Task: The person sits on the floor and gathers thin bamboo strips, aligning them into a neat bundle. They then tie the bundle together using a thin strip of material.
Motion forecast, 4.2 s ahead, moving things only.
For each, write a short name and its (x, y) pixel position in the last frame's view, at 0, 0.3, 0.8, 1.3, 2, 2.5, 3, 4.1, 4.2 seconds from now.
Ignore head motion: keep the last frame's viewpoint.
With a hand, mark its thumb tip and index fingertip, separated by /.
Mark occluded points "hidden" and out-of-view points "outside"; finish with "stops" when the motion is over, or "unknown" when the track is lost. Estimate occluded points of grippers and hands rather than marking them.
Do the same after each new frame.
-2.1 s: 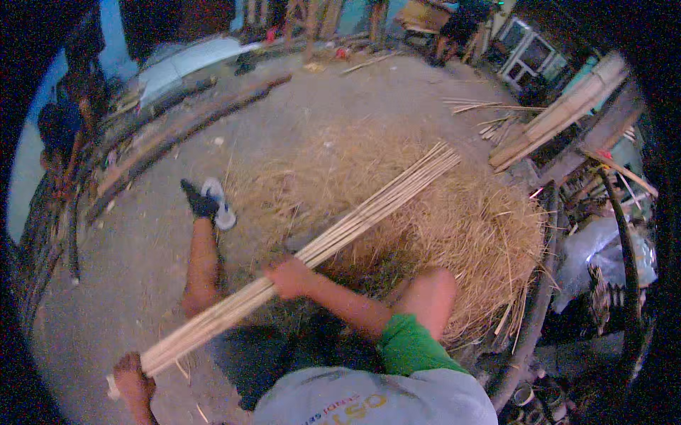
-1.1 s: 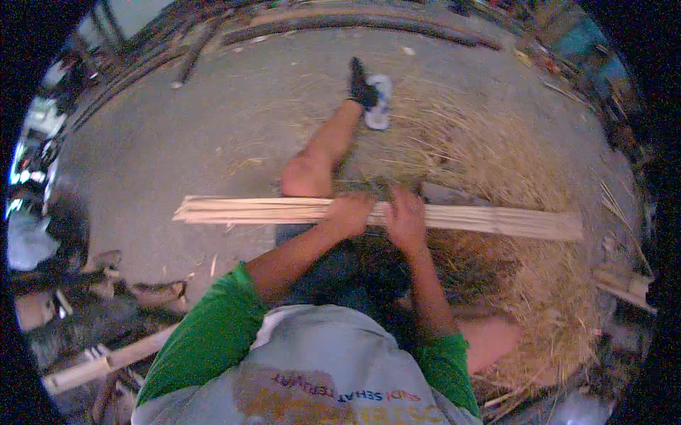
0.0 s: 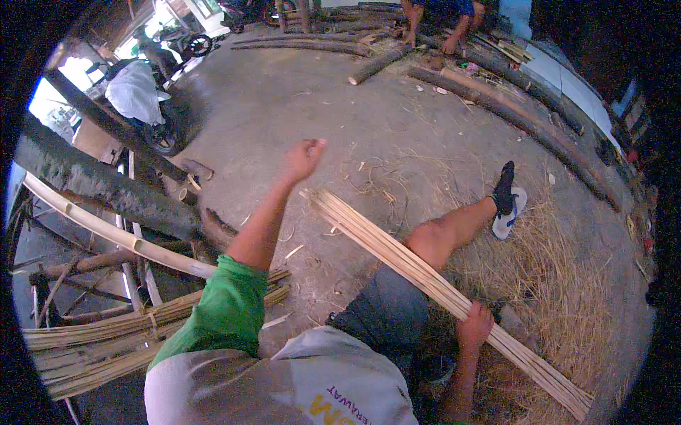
bundle of thin bamboo strips: (447, 295) (455, 303) (460, 290) (481, 291) (528, 362) (554, 360) (552, 365) (523, 337) (526, 335)
left hand: (329, 147)/(323, 150) (322, 162)/(337, 180) (296, 185)/(322, 177) (338, 150)/(341, 152) (288, 125)/(301, 127) (253, 137)/(269, 127) (279, 142)/(273, 131) (275, 138)/(278, 148) (280, 138)/(283, 148)
right hand: (461, 322)/(476, 301) (460, 326)/(478, 301) (472, 317)/(486, 302) (488, 316)/(504, 298) (552, 371)/(548, 389) (580, 370)/(582, 364) (588, 397)/(596, 387) (597, 387)/(599, 377) (595, 389)/(597, 379)

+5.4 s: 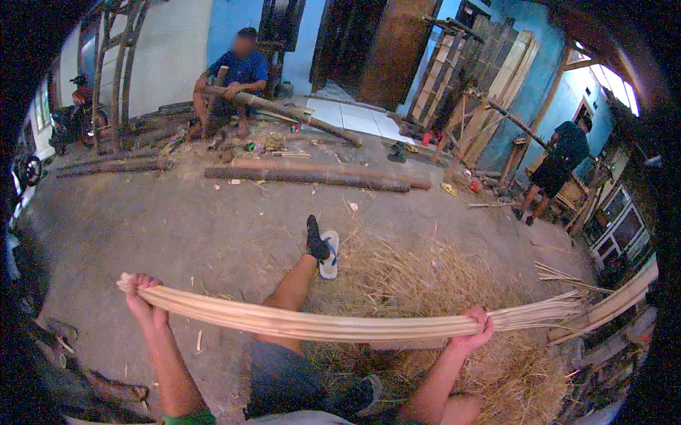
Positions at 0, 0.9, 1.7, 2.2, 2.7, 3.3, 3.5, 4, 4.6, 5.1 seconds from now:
bundle of thin bamboo strips: (356, 329) (338, 338) (419, 329) (434, 326) (427, 328) (411, 335) (389, 338) (398, 343) (408, 337) (407, 338)
left hand: (134, 276)/(136, 281) (122, 287)/(122, 282) (267, 333)/(275, 308) (256, 342)/(268, 314) (257, 355)/(265, 324) (272, 359)/(280, 329) (273, 351)/(278, 329) (268, 366)/(278, 326) (209, 350)/(216, 326) (230, 348)/(236, 329)
right hand: (493, 321)/(490, 314) (481, 316)/(478, 313) (478, 319)/(476, 310) (462, 317)/(457, 310) (452, 318)/(449, 311) (446, 334)/(445, 311) (425, 335)/(419, 319) (416, 335)/(417, 324) (430, 327)/(432, 316) (437, 330)/(438, 321)

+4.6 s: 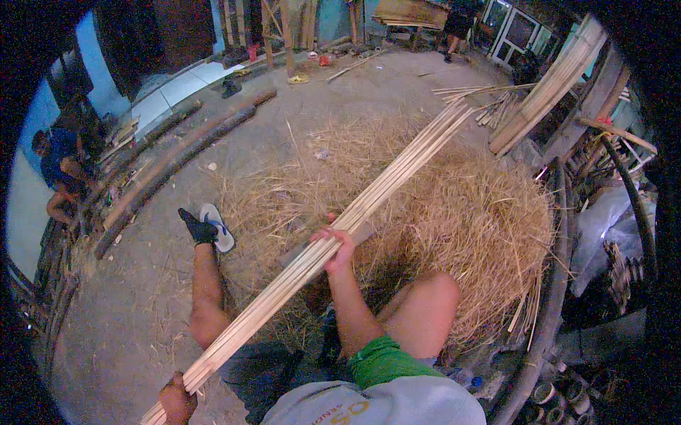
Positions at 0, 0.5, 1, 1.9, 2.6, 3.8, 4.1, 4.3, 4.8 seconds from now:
bundle of thin bamboo strips: (319, 255) (318, 257) (277, 281) (264, 304) (248, 313) (273, 298) (280, 291) (283, 286) (304, 264)
left hand: (191, 395)/(178, 373) (196, 383)/(186, 365) (191, 362)/(184, 347) (201, 362)/(192, 351) (211, 363)/(197, 346) (203, 367)/(194, 352) (210, 357)/(196, 335) (252, 318)/(234, 287) (258, 302)/(256, 294)
right hand: (335, 230)/(330, 216) (350, 225)/(345, 215) (352, 213)/(362, 215) (278, 307)/(260, 284) (246, 310)/(246, 305) (290, 300)/(274, 278) (291, 291)/(277, 278) (288, 289)/(279, 280) (272, 292)/(265, 277)

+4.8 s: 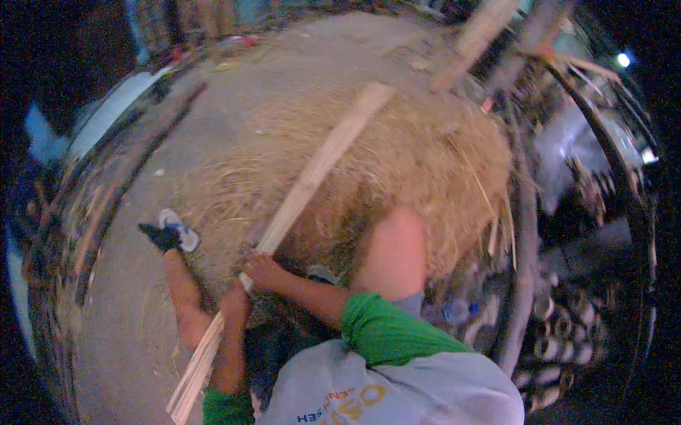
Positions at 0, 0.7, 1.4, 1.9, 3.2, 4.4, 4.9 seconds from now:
bundle of thin bamboo strips: (271, 239) (253, 237) (262, 233) (267, 249) (257, 263) stops
thin flexible tying strip: hidden (419, 360) (430, 287) hidden (269, 296) (267, 296) (264, 292)
left hand: (238, 290)/(234, 282) (224, 298)/(219, 283) (228, 306)/(219, 285) (248, 294)/(238, 285) (252, 300)/(240, 270) (244, 291)/(238, 266) (253, 292)/(249, 275)
right hand: (248, 276)/(237, 263) (424, 321)/(426, 319) (424, 297)/(427, 292) (289, 295)/(285, 292) (256, 296)/(253, 294) (253, 282)/(259, 292) (261, 298)/(265, 300)

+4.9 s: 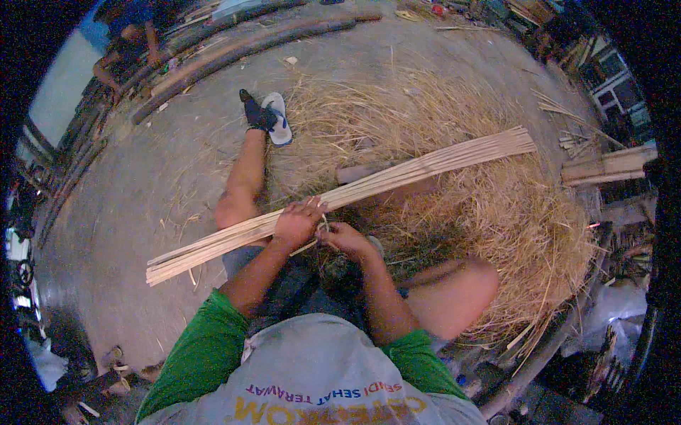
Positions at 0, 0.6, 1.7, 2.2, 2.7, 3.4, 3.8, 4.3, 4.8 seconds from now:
thin flexible tying strip: (323, 227) (321, 227) (321, 224) (322, 226) (329, 220) (320, 227) (334, 209) (325, 218) (336, 225)
right hand: (318, 231)/(318, 235) (317, 233)/(326, 243) (324, 236)/(326, 240) (322, 237)/(326, 239) (335, 225)/(340, 227) (322, 231)/(318, 235) (343, 206)/(345, 209) (328, 222)/(323, 227) (336, 233)/(339, 228)

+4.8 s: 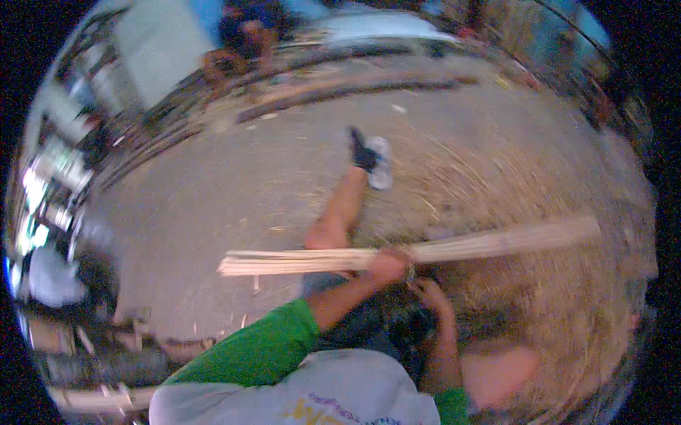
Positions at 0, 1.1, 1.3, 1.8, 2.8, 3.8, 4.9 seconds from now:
bundle of thin bamboo strips: (417, 253) (421, 255) (423, 254) (424, 258) (428, 257) (462, 243) (466, 240)
thin flexible tying strip: (411, 276) (427, 261) (424, 265) (429, 268) hidden hidden hidden
left hand: (402, 267)/(405, 259) (417, 265)/(426, 257) (418, 264)/(426, 255) (411, 270)/(414, 262) (401, 270)/(404, 246) (372, 255)/(402, 238) (372, 256)/(397, 236)
right hand: (409, 284)/(412, 280) (441, 260)/(443, 258) (429, 275)/(433, 274) (430, 274)/(433, 271) (592, 369)/(598, 358) (545, 374)/(548, 375) (521, 400)/(522, 393)

